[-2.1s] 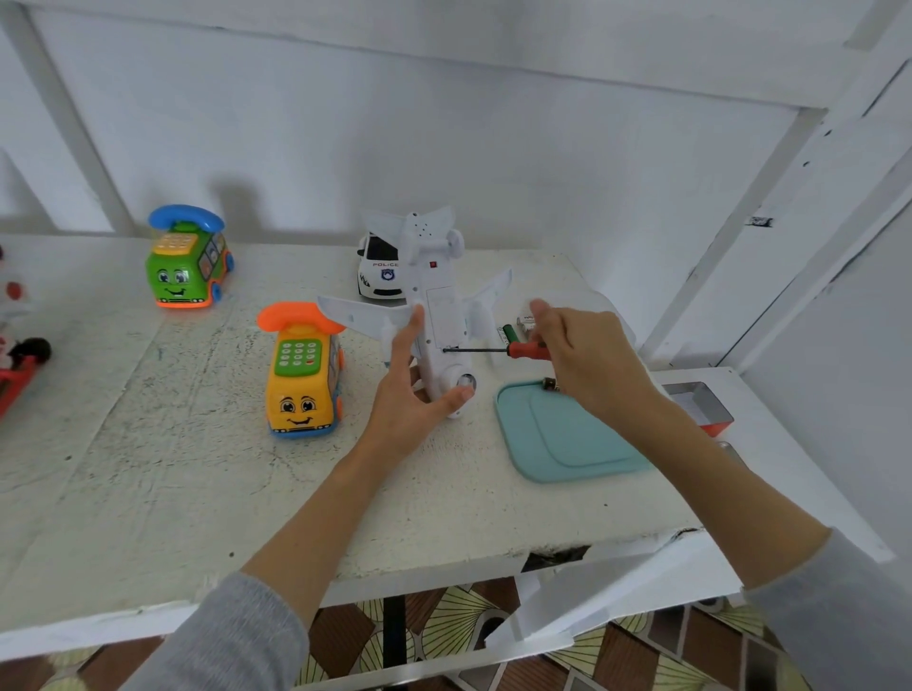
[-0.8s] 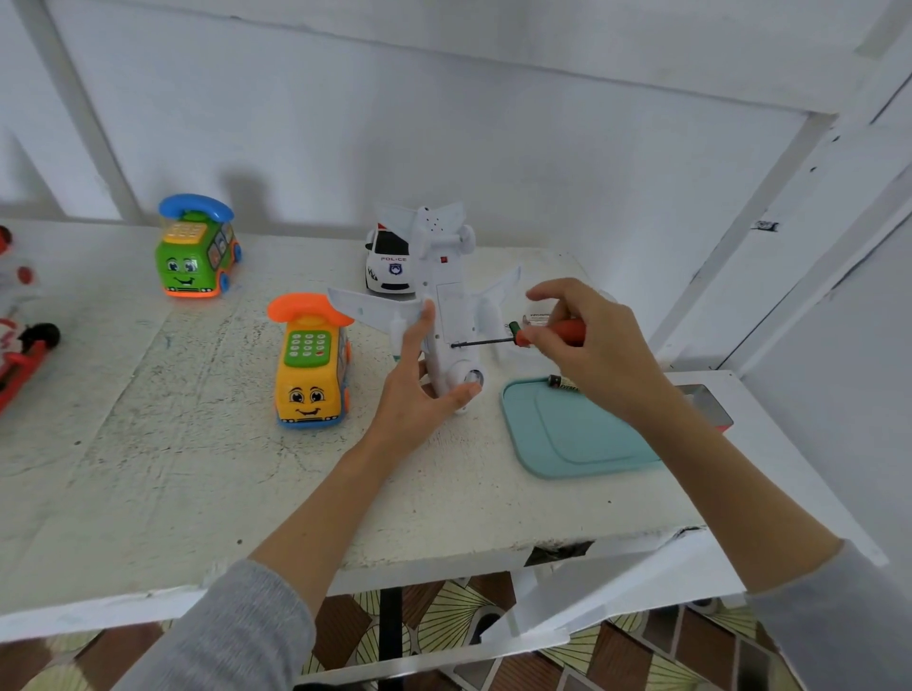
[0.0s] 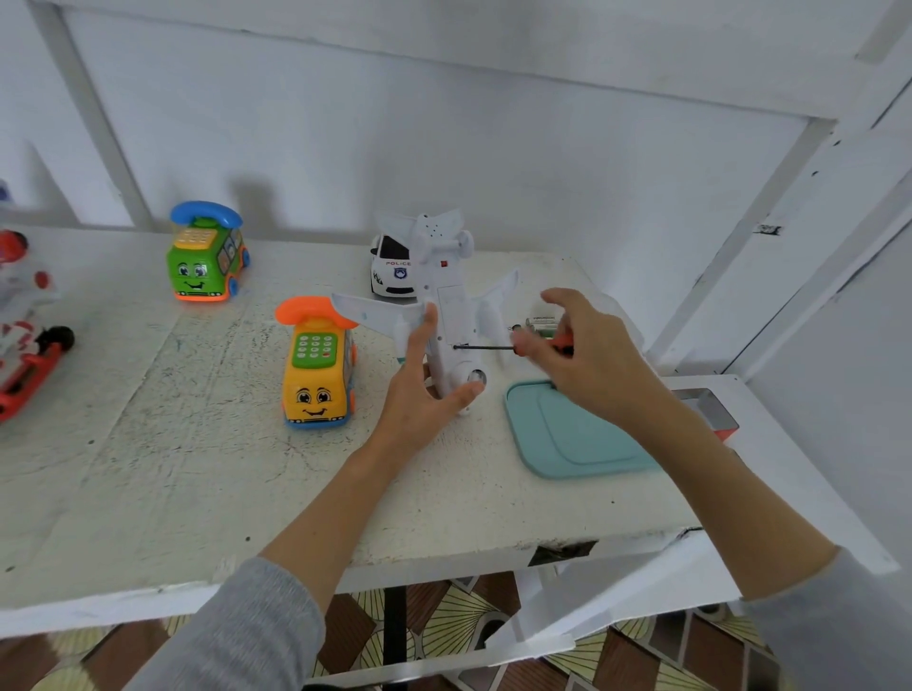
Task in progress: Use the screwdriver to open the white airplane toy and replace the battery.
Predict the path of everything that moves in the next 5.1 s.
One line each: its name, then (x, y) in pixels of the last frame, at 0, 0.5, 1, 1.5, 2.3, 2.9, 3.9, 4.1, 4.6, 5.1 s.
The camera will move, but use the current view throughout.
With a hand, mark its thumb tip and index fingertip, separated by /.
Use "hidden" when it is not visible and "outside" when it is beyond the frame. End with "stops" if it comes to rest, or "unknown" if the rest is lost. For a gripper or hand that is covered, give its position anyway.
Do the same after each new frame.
white toy airplane: (447, 309) (447, 309) (446, 309) (448, 309) (450, 310) (446, 312) (441, 294) (442, 291) (450, 287) (464, 303)
red-handled screwdriver: (516, 348) (518, 346) (518, 358) (518, 358) (524, 369) (520, 381) (503, 366) (500, 359) (519, 360) (523, 356)
white battery cover: (453, 315) (452, 315) (452, 315) (454, 314) (455, 316) (451, 316) (446, 290) (446, 285) (453, 282) (469, 300)
left hand: (486, 377)/(433, 296) (487, 377)/(433, 297) (483, 377)/(436, 309) (483, 377)/(434, 307) (481, 375)/(434, 302) (477, 372)/(432, 302) (461, 343)/(420, 287) (468, 336)/(424, 283) (460, 338)/(428, 280) (480, 355)/(448, 290)
right hand: (523, 326)/(530, 294) (523, 324)/(529, 330) (520, 346)/(523, 362) (517, 365)/(522, 357) (526, 368)/(507, 353) (520, 383)/(504, 368) (510, 380)/(495, 363) (508, 376)/(496, 357) (525, 369)/(512, 347) (517, 352)/(490, 302)

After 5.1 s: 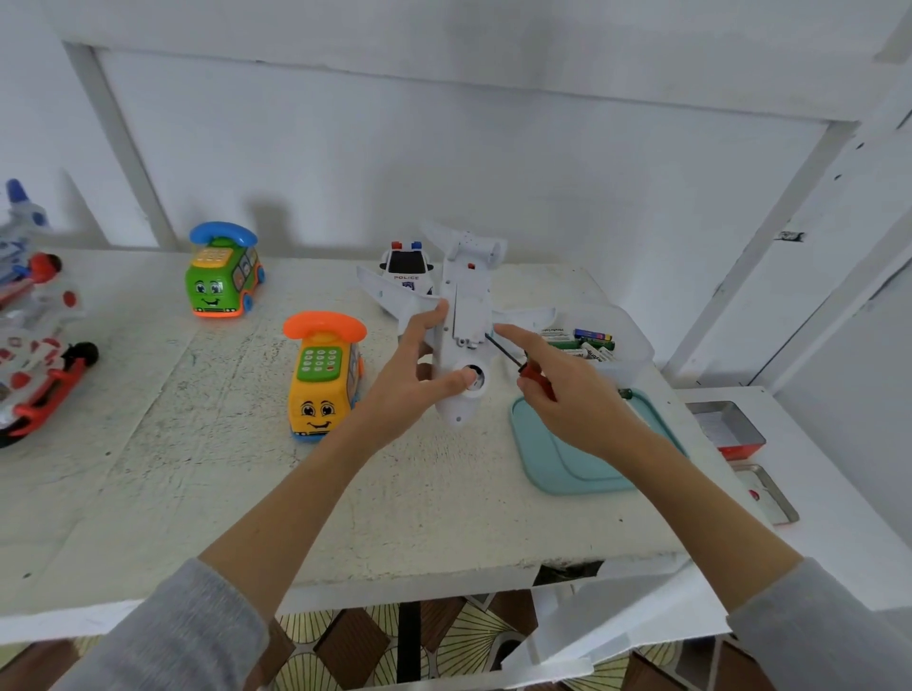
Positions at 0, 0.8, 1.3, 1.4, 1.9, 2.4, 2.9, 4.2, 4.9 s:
white toy airplane: (465, 316) (464, 320) (452, 312) (453, 311) (433, 297) (451, 275) (458, 250) (572, 230) (573, 236)
red-handled screwdriver: (524, 369) (526, 378) (536, 365) (537, 367) (523, 383) (544, 340) (518, 326) (645, 244) (640, 259)
white battery cover: (470, 313) (475, 324) (475, 346) (472, 365) (453, 465) stops
white battery: hidden hidden (465, 309) (463, 312) (443, 294) (460, 276) (471, 257) (569, 242) (583, 344)
white battery: hidden hidden (454, 307) (451, 311) (432, 294) (453, 267) (453, 234) (614, 216) (614, 229)
left hand: (480, 368)/(450, 304) (472, 385)/(460, 306) (467, 374)/(446, 297) (462, 366)/(440, 293) (451, 344)/(421, 276) (460, 336)/(439, 258) (470, 323)/(456, 231) (552, 290)/(568, 218) (549, 284)/(577, 226)
right hand: (519, 365)/(491, 315) (506, 378)/(479, 332) (522, 368)/(494, 329) (521, 370)/(494, 331) (511, 387)/(486, 344) (533, 347)/(517, 314) (509, 330)/(486, 302) (647, 246)/(632, 233) (647, 261)/(629, 255)

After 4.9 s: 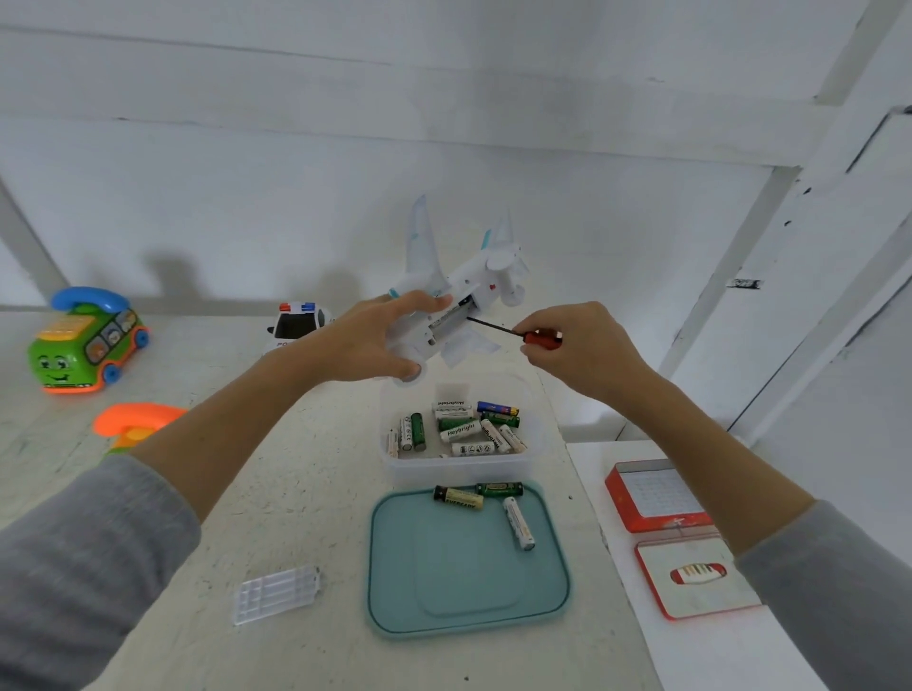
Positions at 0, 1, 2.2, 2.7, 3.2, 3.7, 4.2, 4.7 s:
white toy airplane: (446, 309) (446, 303) (456, 312) (456, 313) (450, 297) (447, 286) (437, 279) (433, 284)
red-handled screwdriver: (523, 335) (531, 324) (540, 336) (546, 374) (496, 347) (485, 341) (476, 340) (500, 340)
blue battery: hidden hidden hidden (457, 315) (451, 294) (447, 284) (435, 274) (430, 282)
white battery: (447, 319) (446, 308) (454, 320) (459, 369) (459, 424) stops
left hand: (421, 363)/(450, 297) (428, 368)/(450, 292) (431, 372)/(457, 307) (424, 371)/(453, 306) (431, 358)/(444, 285) (440, 357)/(439, 276) (436, 337)/(423, 263) (425, 346)/(420, 272)
right hand: (529, 338)/(513, 329) (532, 332)/(520, 315) (543, 339)/(529, 323) (546, 376)/(534, 367) (499, 345)/(484, 337) (489, 338)/(472, 336) (481, 349)/(473, 338) (501, 343)/(490, 328)

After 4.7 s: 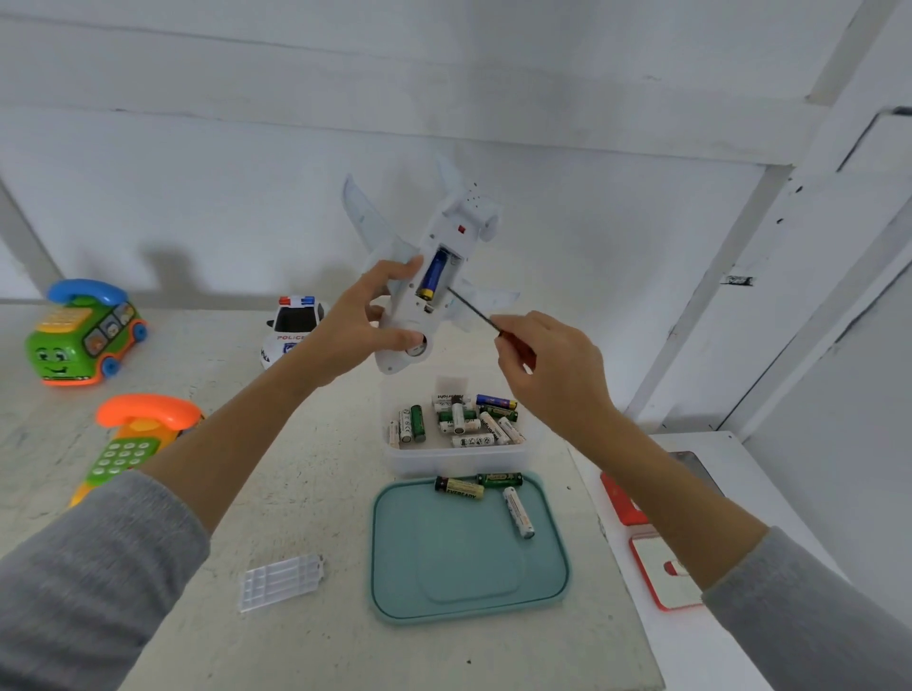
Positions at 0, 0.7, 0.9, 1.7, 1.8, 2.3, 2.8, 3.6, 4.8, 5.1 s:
white toy airplane: (435, 276) (447, 295) (449, 298) (419, 293) (402, 300) (291, 334) (276, 369) (276, 388) stops
red-handled screwdriver: (502, 332) (511, 303) (513, 309) (498, 350) (476, 365) (367, 440) (296, 518) (289, 541) stops
gold and black battery: (459, 487) (459, 487) (459, 487) (459, 487) (459, 487) (459, 487) (438, 486) (406, 484) (354, 403) (311, 375)
blue battery: (432, 275) (448, 310) (447, 313) (430, 433) stops
left hand: (427, 338)/(422, 265) (430, 365)/(449, 289) (429, 360)/(449, 290) (409, 357)/(409, 278) (398, 367)/(391, 287) (308, 399)/(269, 327) (286, 429)/(257, 362) (297, 456)/(261, 384) (296, 460)/(264, 383) (303, 458)/(263, 383)
right hand: (502, 335)/(491, 320) (512, 302)/(516, 304) (512, 308)/(513, 308) (506, 355)/(498, 348) (490, 372)/(473, 363) (384, 453)/(362, 435) (312, 512)/(293, 501) (370, 504)/(359, 492) (345, 407)/(344, 388) (311, 375)/(304, 364)

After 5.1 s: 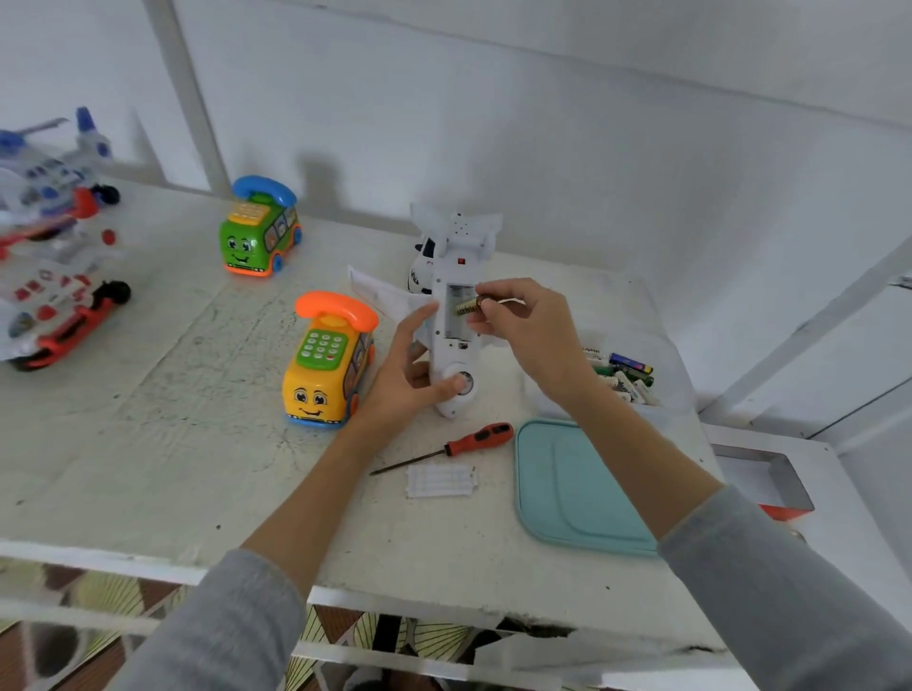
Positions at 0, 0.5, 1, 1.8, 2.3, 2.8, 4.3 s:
gold and black battery: (475, 303) (458, 311) (453, 308) stops
white battery: (654, 471) (654, 471) (654, 471) (654, 471) (654, 471) (651, 465) (485, 315)
right hand: (488, 304)/(481, 291) (468, 323)/(461, 316) (461, 322)/(459, 308) (458, 316)/(455, 324) (605, 381)/(598, 373) (643, 465)/(649, 439) (482, 318)/(485, 304)

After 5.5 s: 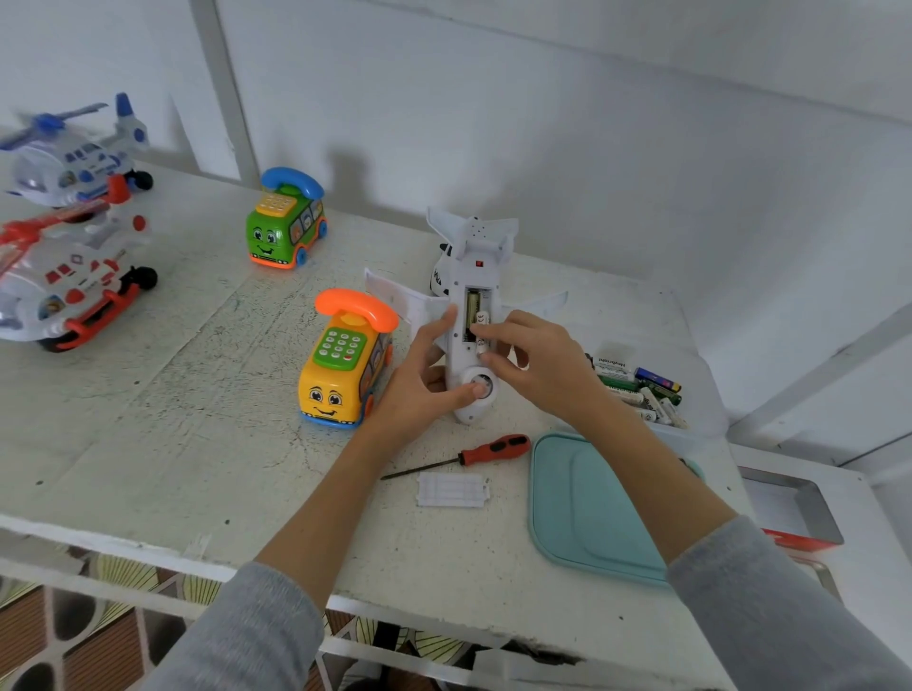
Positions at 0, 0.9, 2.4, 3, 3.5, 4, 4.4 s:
green battery: hidden hidden (664, 475) (610, 375) (488, 307) (475, 301) (470, 312)
right hand: (482, 350)/(471, 325) (491, 332)/(487, 328) (657, 482)/(642, 462) (596, 373)/(588, 356) (491, 307)/(494, 285) (483, 294)/(491, 277) (473, 309)/(478, 302)

